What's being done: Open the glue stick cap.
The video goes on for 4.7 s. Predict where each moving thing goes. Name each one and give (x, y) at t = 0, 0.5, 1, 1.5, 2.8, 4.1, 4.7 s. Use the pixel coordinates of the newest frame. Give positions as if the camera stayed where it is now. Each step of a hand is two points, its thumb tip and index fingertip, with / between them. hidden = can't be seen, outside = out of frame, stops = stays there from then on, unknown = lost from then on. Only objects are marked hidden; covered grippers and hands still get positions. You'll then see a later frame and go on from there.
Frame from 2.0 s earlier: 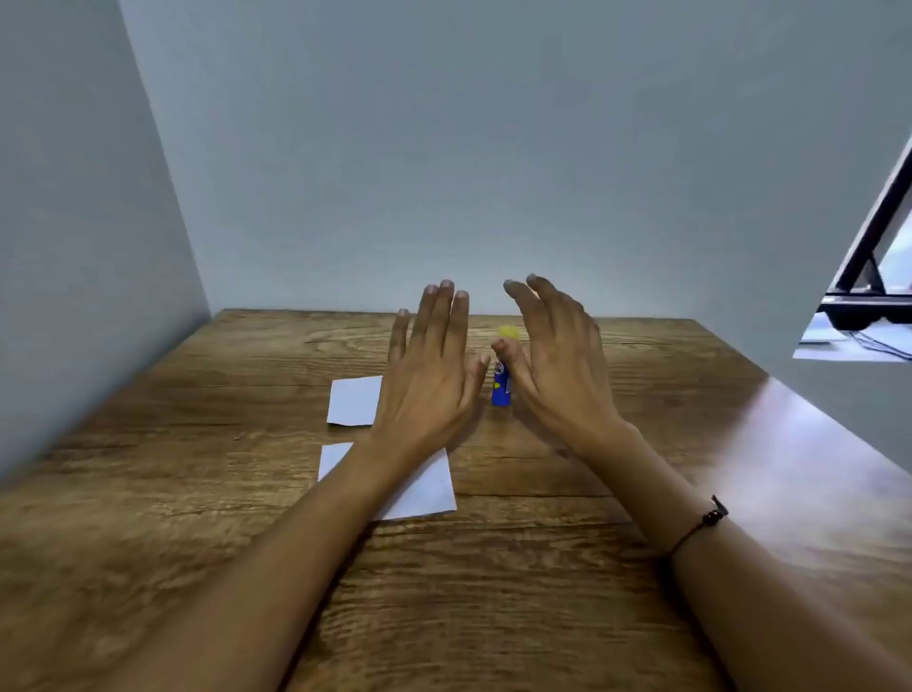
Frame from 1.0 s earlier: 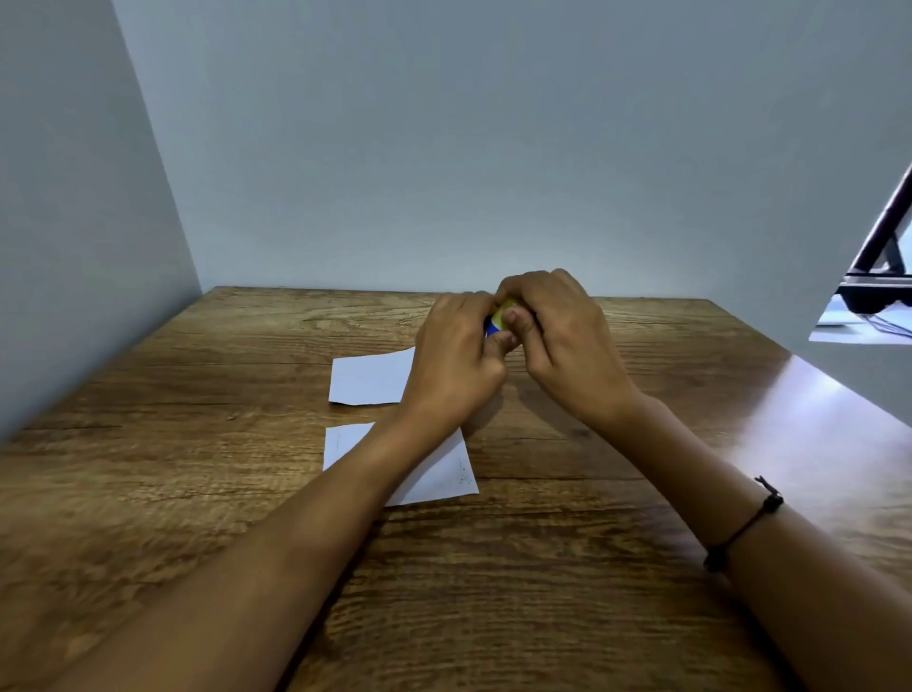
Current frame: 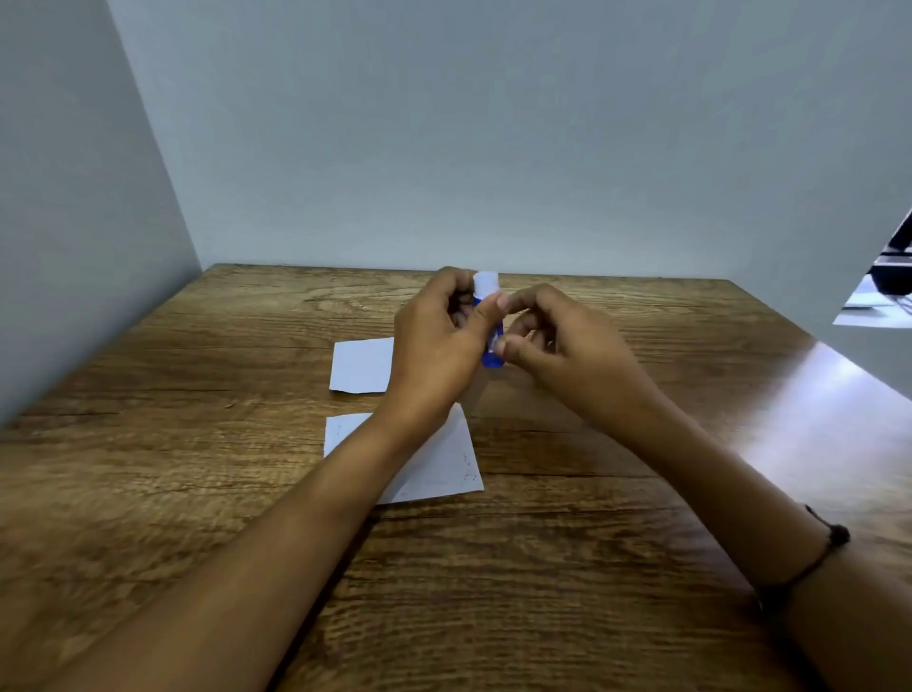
left hand: (506, 288)/(495, 285) (473, 284)/(481, 285) (478, 273)/(486, 279) (481, 292)/(495, 299) (485, 291)/(498, 296) (490, 287)/(501, 291) (491, 287)/(503, 291)
right hand: (489, 335)/(493, 304) (491, 356)/(482, 331) (469, 360)/(467, 325) (476, 382)/(470, 351) (471, 375)/(465, 349) (472, 379)/(465, 353) (481, 374)/(471, 350)

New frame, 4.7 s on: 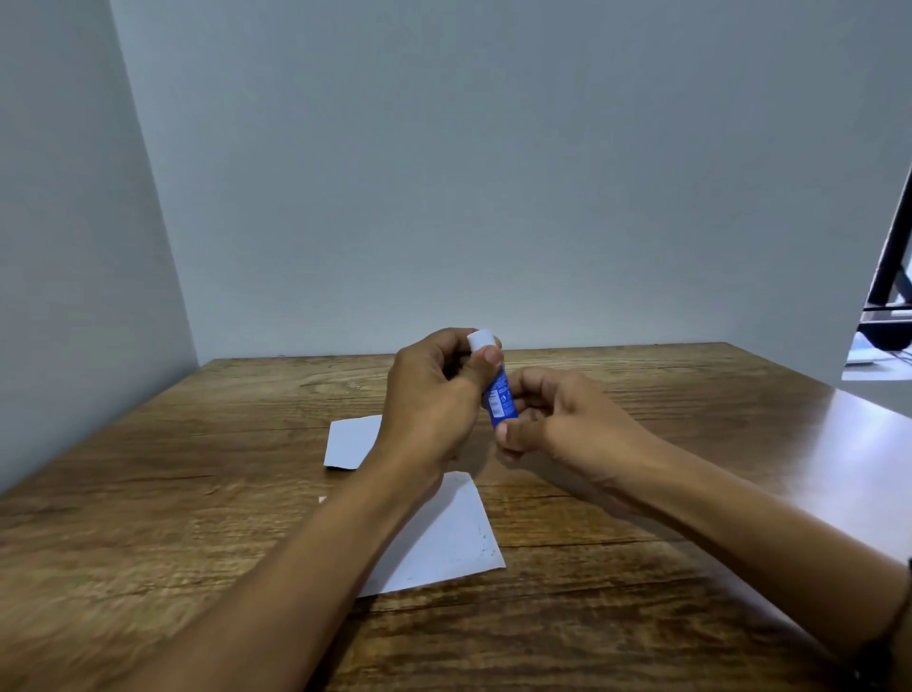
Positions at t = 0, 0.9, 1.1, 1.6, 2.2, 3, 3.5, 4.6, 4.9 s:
right hand: (490, 437)/(478, 409) (492, 438)/(477, 402) (491, 432)/(475, 399) (482, 438)/(474, 399) (480, 434)/(470, 406) (475, 438)/(468, 408) (470, 444)/(467, 411) (486, 426)/(473, 403) (490, 428)/(473, 400)

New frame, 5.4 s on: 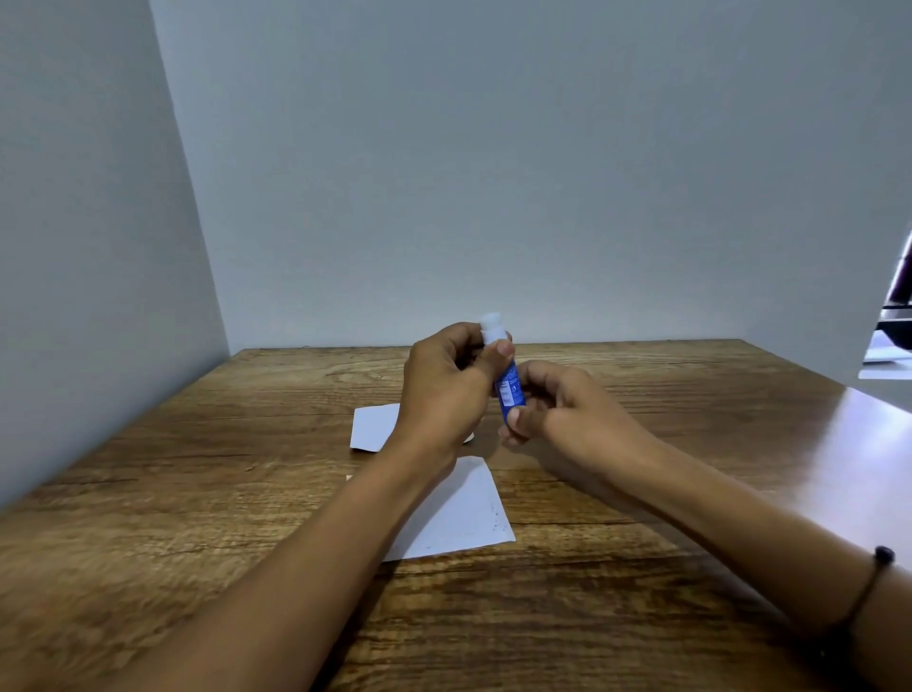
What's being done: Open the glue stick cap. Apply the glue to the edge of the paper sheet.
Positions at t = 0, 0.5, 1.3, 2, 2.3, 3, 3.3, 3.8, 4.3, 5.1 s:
blue glue stick: (506, 372) (506, 371) (506, 370) (548, 328) (577, 337) (501, 331) (470, 353) (460, 358) (460, 364) (480, 386)
smaller white paper sheet: (383, 427) (383, 427) (383, 427) (383, 427) (383, 427) (399, 424) (400, 415) (394, 416) (392, 417) (399, 425)
left hand: (507, 335)/(517, 337) (508, 336)/(517, 337) (507, 336)/(513, 336) (441, 359)/(451, 343) (454, 414)/(454, 413) (482, 425)/(459, 399) (463, 425)/(451, 407) (453, 432)/(451, 409) stops
right hand: (501, 413)/(485, 396) (495, 419)/(481, 394) (492, 416)/(489, 396) (543, 344)/(545, 330) (569, 316)/(566, 320) (490, 334)/(496, 318) (459, 356)/(466, 339) (447, 361)/(455, 345) (444, 373)/(454, 354) (459, 394)/(471, 376)

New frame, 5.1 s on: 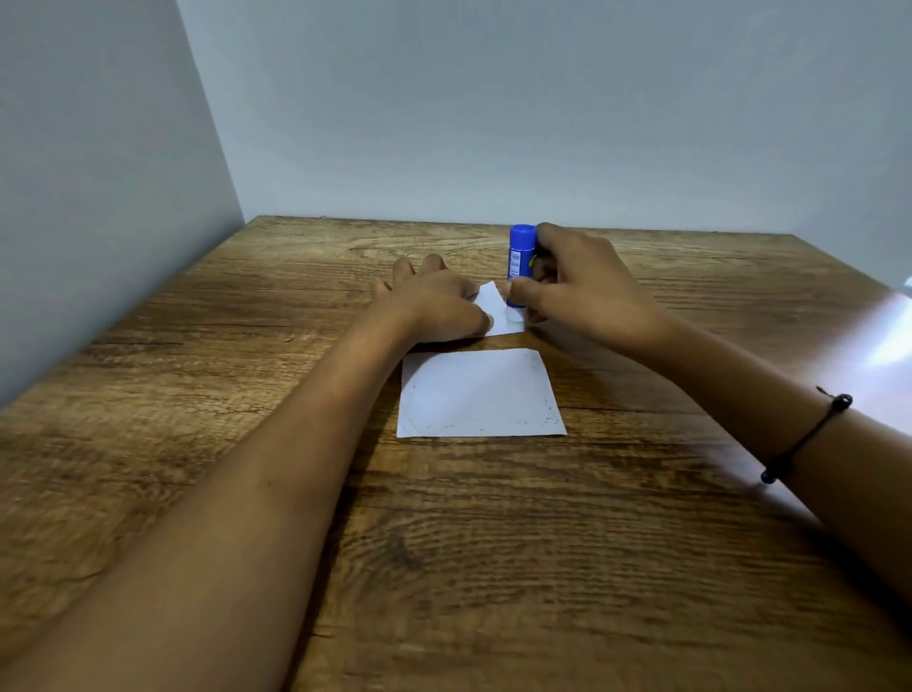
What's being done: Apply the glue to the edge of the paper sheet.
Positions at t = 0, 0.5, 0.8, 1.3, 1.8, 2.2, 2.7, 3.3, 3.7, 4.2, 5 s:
blue glue stick: (520, 273) (552, 243) (554, 241) (546, 228) (524, 227) (503, 227) (492, 235) (501, 251) (514, 264) (537, 279) (555, 234)
smaller white paper sheet: (463, 311) (469, 308) (457, 300) (455, 284) (457, 285) (463, 278) (462, 282) (462, 289) (464, 299) (471, 299) (464, 290)
left hand: (483, 317)/(480, 292) (493, 296)/(448, 287) (450, 280)/(456, 266) (490, 312)/(474, 296) (471, 312)/(483, 292) (488, 308)/(470, 309) (490, 307)/(468, 309) (489, 308)/(467, 315) (489, 306)/(466, 314) (487, 304)/(465, 309) (489, 321)/(519, 299)
right hand: (499, 279)/(511, 262) (532, 248)/(543, 234) (535, 242)/(546, 230) (527, 229)/(540, 213) (508, 230)/(521, 212) (490, 231)/(502, 214) (476, 239)/(489, 224) (482, 257)/(494, 238) (494, 273)/(506, 252) (516, 284)/(525, 262) (537, 239)/(547, 220)

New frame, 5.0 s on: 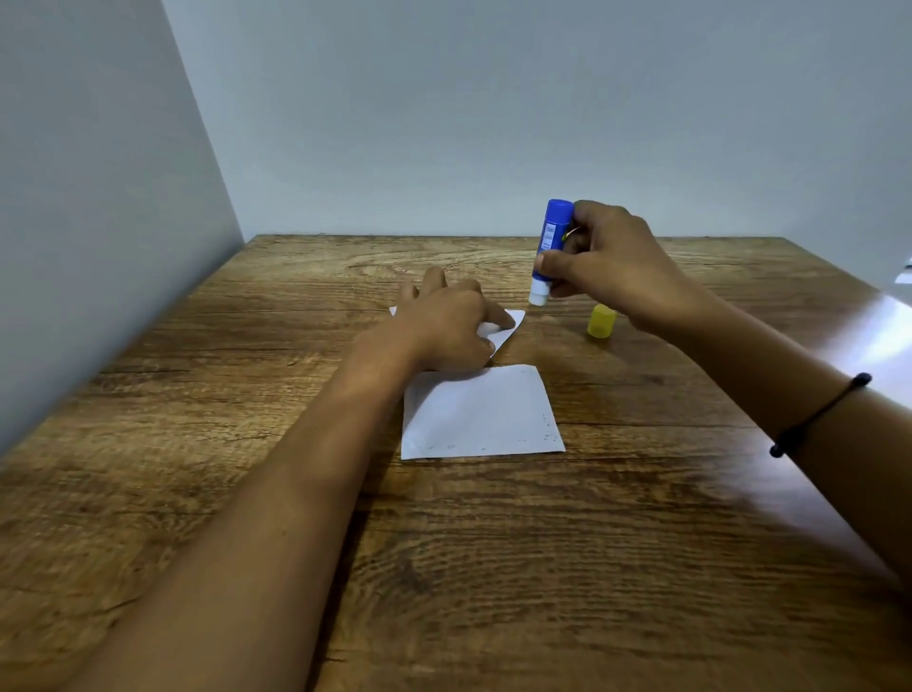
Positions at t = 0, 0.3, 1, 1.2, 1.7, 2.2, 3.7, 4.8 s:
blue glue stick: (549, 251) (532, 238) (527, 247) (512, 248) (492, 257) (505, 271) (549, 251) (512, 265)
left hand: (488, 337)/(516, 313) (501, 334)/(507, 304) (484, 336)/(483, 314) (498, 341)/(479, 314) (479, 333)/(478, 320) (482, 335)/(477, 326) (511, 338)/(484, 315) (500, 339)/(485, 323)
right hand: (532, 257)/(541, 238) (512, 242)/(522, 222) (506, 251)/(516, 229) (494, 253)/(505, 231) (475, 264)/(488, 239) (488, 279)/(497, 254) (530, 257)/(540, 237) (492, 270)/(507, 247)

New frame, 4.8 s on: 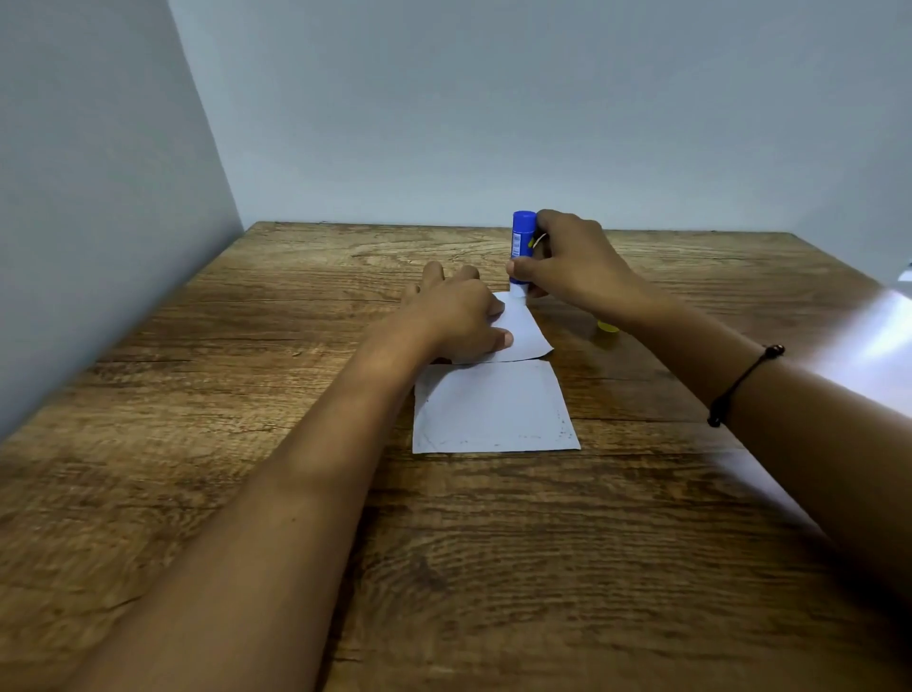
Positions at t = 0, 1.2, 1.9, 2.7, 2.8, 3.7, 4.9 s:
blue glue stick: (522, 257) (551, 301) (605, 266) (613, 265) (612, 268) (609, 270) (595, 305)
left hand: (509, 332)/(493, 316) (518, 342)/(489, 316) (536, 323)/(471, 314) (526, 318)/(474, 307) (535, 312)/(475, 306) (507, 332)/(473, 325) (513, 314)/(481, 316)
right hand: (502, 262)/(516, 239) (529, 311)/(537, 283) (587, 273)/(609, 232) (593, 270)/(618, 235) (591, 273)/(620, 240) (593, 283)/(612, 248) (577, 321)/(588, 296)

